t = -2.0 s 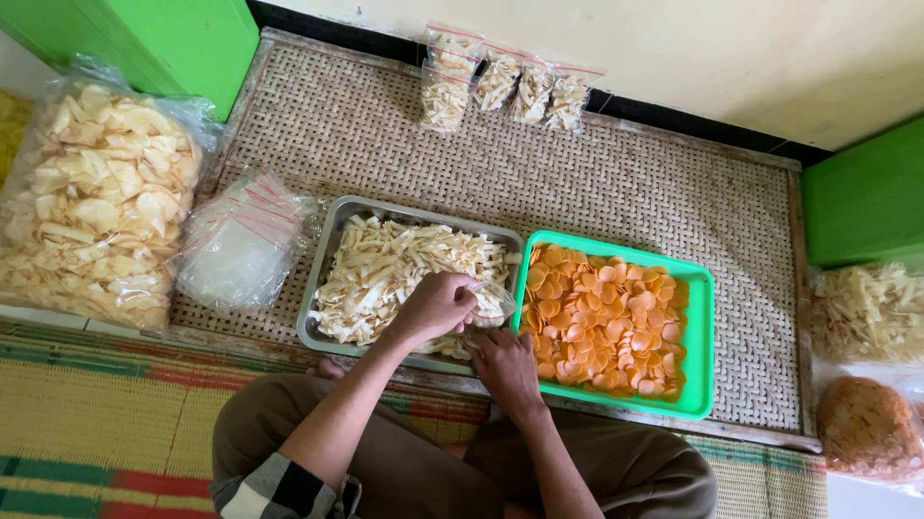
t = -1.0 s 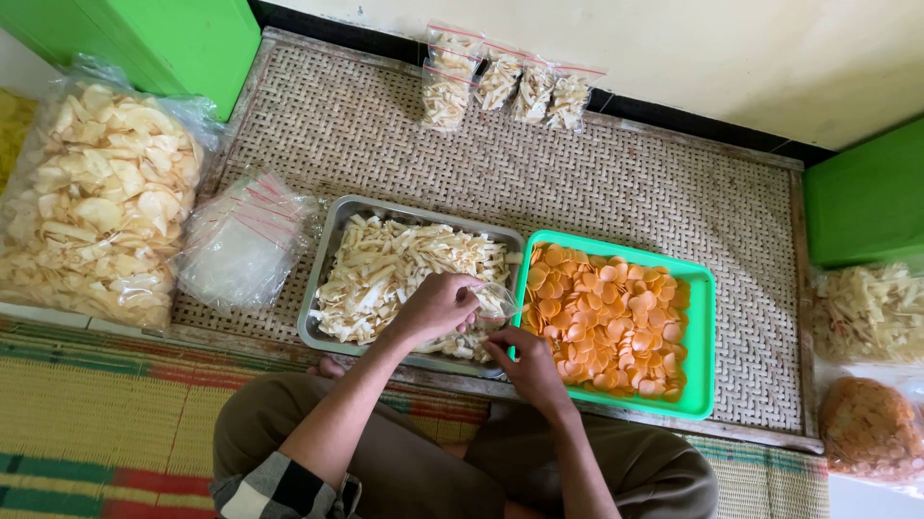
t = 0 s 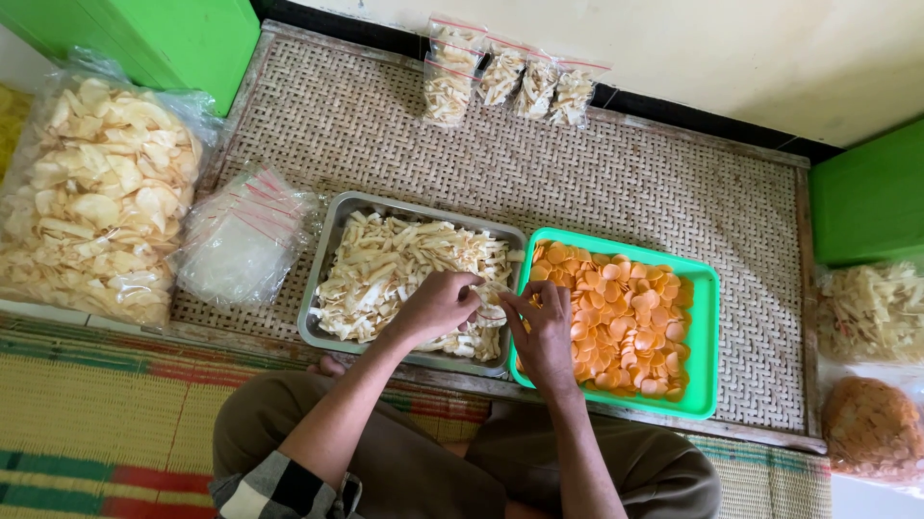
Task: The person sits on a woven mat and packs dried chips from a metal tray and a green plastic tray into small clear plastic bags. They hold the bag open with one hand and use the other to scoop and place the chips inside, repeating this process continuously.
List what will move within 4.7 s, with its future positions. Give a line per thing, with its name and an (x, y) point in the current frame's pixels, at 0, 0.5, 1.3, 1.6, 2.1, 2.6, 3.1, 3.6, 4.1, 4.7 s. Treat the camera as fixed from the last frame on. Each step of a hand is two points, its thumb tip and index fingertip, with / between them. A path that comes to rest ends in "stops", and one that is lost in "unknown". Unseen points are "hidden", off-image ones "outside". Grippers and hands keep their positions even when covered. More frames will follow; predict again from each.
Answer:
pale chip strip: hidden hidden hidden hidden (481, 337) (510, 295) hidden hidden hidden hidden
right hand: (503, 303)/(503, 298) (537, 320)/(525, 313) (470, 347)/(471, 340) (470, 347)/(470, 342) (482, 344)/(481, 337) (510, 300)/(510, 301) (508, 297)/(509, 295) (522, 332)/(515, 328) (473, 341)/(469, 343) (486, 344)/(487, 342)

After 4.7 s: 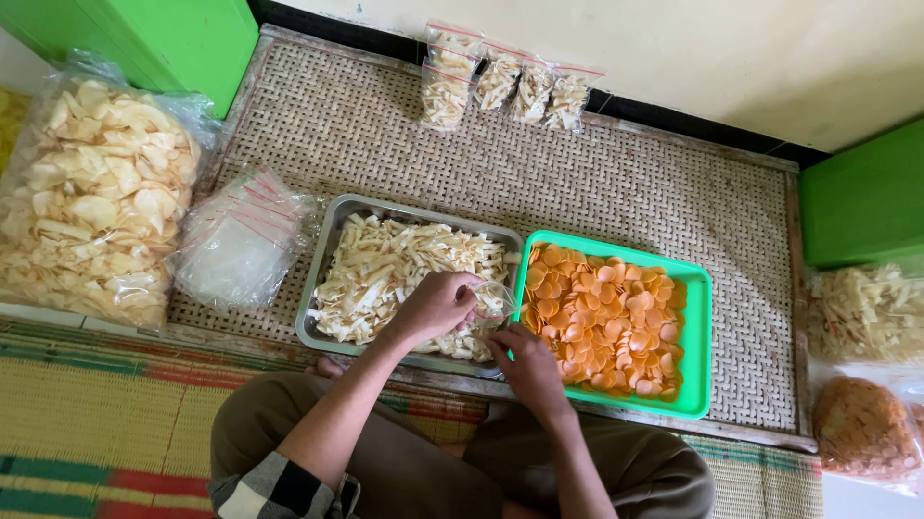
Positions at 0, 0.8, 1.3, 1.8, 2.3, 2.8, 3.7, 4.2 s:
right hand: (484, 344)/(485, 342) (491, 308)/(496, 306) (489, 316)/(487, 301) (496, 330)/(497, 317) (500, 334)/(500, 322) (498, 332)/(497, 322) (495, 340)/(495, 329) (503, 332)/(501, 330)

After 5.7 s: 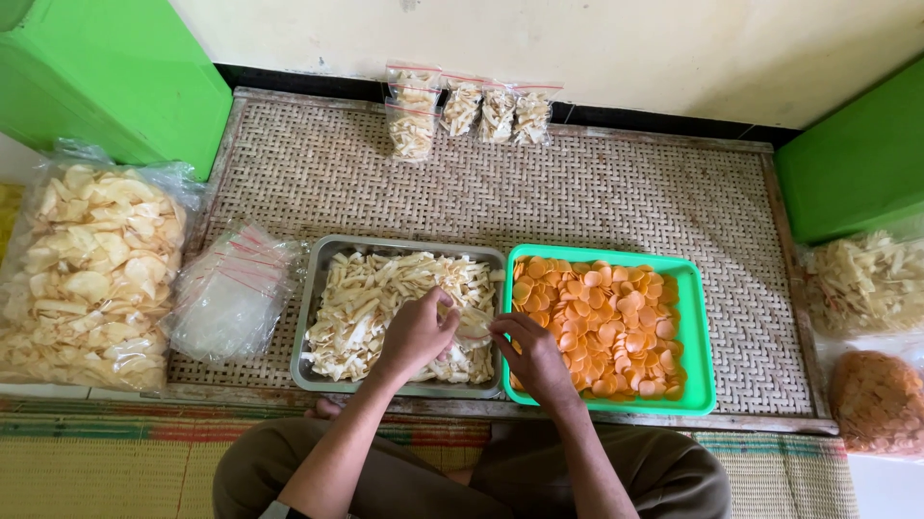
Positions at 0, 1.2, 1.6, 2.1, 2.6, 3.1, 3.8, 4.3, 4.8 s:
right hand: (492, 336)/(486, 331) (471, 353)/(470, 360) (505, 360)/(501, 359) (487, 320)/(481, 324) (467, 348)/(470, 324) (469, 349)/(469, 328) (482, 342)/(483, 342) (497, 339)/(506, 338) (464, 362)/(447, 348)

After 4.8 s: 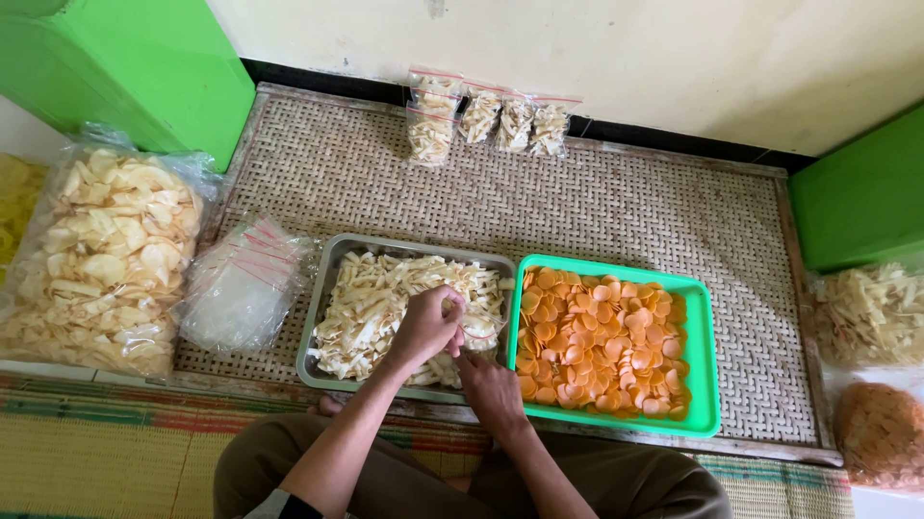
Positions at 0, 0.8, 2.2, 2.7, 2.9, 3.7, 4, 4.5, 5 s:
small clear zip bag of pale chips: (479, 327) (479, 326) (476, 327) (476, 325) (477, 324) (477, 327) (478, 325) (470, 344) (442, 358)
left hand: (463, 309)/(468, 310) (467, 309)/(467, 312) (468, 313)/(470, 317) (466, 314)/(467, 317) (468, 317)/(464, 315) (461, 324)/(465, 314) (458, 325)/(465, 315) (450, 344)/(461, 338) (419, 362)/(426, 346)
right hand: (473, 368)/(456, 352) (469, 366)/(481, 369) (484, 330)/(494, 335) (481, 343)/(481, 329) (483, 342)/(483, 327) (495, 339)/(496, 337) (496, 338)/(497, 335) (488, 354)/(490, 349) (462, 365)/(464, 361)

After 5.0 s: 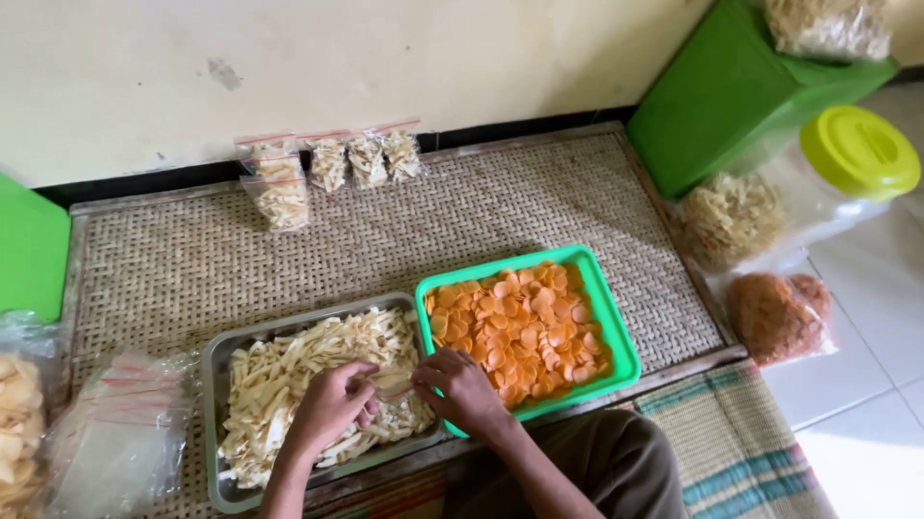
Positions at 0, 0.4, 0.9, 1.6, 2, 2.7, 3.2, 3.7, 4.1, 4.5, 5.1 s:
small clear zip bag of pale chips: (394, 381) (442, 360) (443, 354) (441, 353) (442, 349) (442, 344) (443, 343) (442, 344) (435, 344) (438, 339) (441, 338)
left hand: (373, 389)/(379, 372) (422, 362)/(431, 353) (423, 358)/(430, 349) (422, 360)/(425, 348) (420, 343)/(424, 343) (423, 336)/(426, 335) (424, 336)/(427, 327) (426, 340)/(426, 338) (424, 347)/(429, 334) stops
right hand: (413, 384)/(415, 380) (461, 368)/(463, 361) (461, 364)/(460, 360) (460, 363)/(460, 359) (473, 366)/(478, 364) (448, 386)/(445, 372) (447, 385)/(445, 384) (459, 363)/(458, 352) (446, 341)/(442, 343) (459, 338)/(451, 338) (463, 350)/(456, 348)

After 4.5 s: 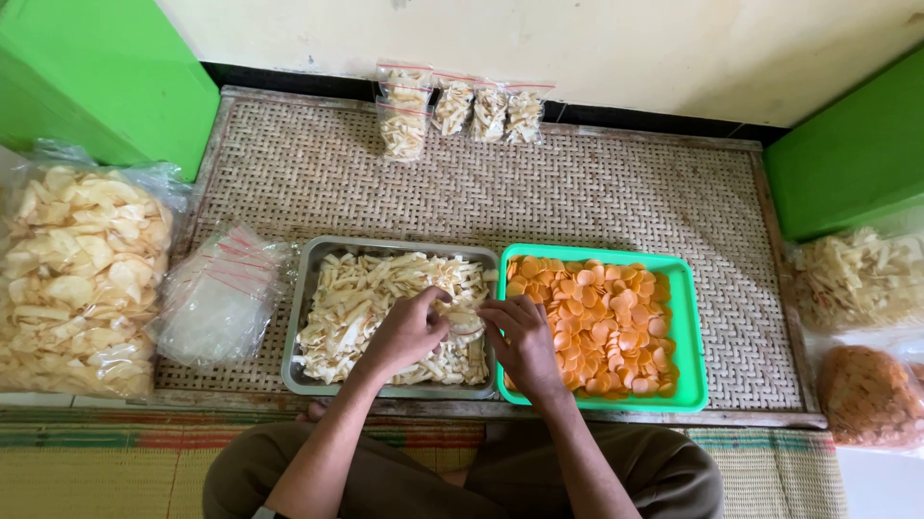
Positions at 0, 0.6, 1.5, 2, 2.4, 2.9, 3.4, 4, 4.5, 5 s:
right hand: (486, 318)/(478, 317) (487, 330)/(481, 328) (485, 328)/(479, 328) (485, 331)/(478, 329) (485, 333)/(476, 330) (492, 326)/(502, 325) (477, 296)/(468, 274) (465, 282)/(463, 278) (479, 321)/(474, 316) (471, 332)/(471, 333)

